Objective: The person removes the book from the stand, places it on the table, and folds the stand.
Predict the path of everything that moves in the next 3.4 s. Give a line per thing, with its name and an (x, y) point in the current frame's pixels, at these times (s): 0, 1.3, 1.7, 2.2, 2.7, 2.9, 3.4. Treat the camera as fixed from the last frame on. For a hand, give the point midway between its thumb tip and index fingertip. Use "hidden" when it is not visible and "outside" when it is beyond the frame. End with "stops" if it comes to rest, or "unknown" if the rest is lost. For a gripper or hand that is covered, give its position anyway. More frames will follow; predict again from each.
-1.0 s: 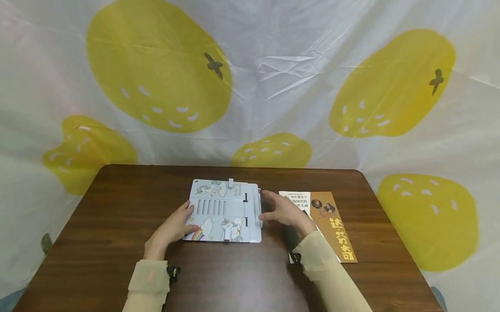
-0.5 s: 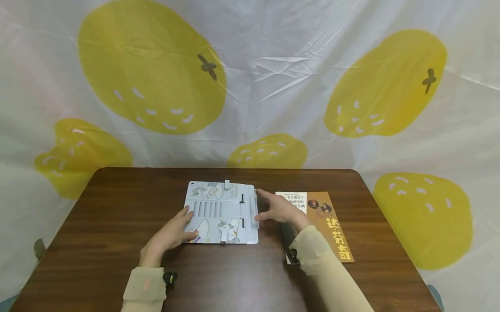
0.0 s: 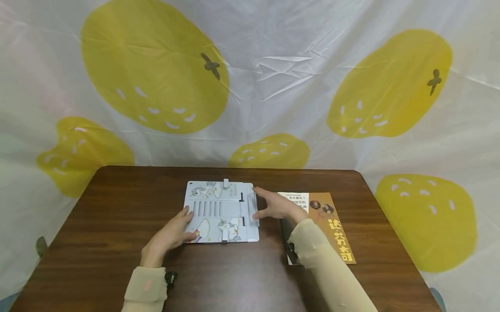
right hand: (256, 199) (244, 206) (243, 206) (237, 199) (227, 186) stops

